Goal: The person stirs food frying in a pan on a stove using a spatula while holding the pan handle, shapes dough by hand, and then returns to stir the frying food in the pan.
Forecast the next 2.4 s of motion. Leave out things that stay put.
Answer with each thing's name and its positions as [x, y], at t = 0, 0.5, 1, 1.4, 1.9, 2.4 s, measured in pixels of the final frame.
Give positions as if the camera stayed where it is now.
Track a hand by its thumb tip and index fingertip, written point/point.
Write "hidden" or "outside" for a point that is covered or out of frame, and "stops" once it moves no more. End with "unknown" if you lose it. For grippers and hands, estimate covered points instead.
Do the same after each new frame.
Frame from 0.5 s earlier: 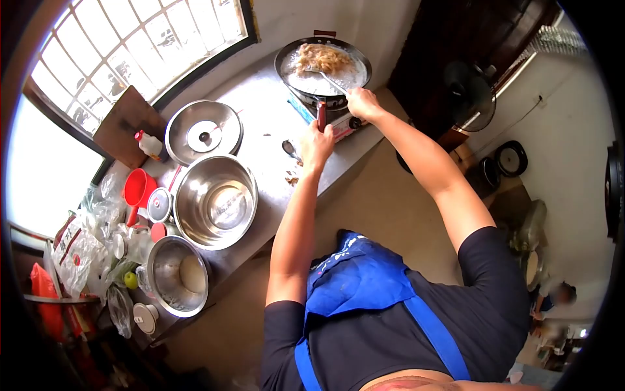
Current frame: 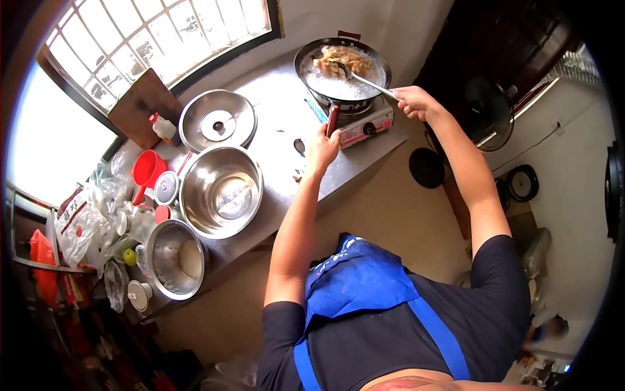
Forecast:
long metal spatula: [367, 82] [378, 85] [379, 74] [365, 53] [361, 73] [373, 83]
golden fried food pieces: [341, 63] [339, 64] [328, 66] [329, 62] stops
left hand: [339, 131]/[333, 129] [338, 131]/[317, 131] [317, 186]/[324, 189] [318, 194]/[322, 199] [330, 176]/[314, 162] [337, 144]/[319, 131]
right hand: [395, 92]/[388, 93] [413, 96]/[404, 98] [414, 81]/[406, 84] [393, 59]/[389, 61] [388, 85]/[387, 84] [408, 101]/[404, 92]

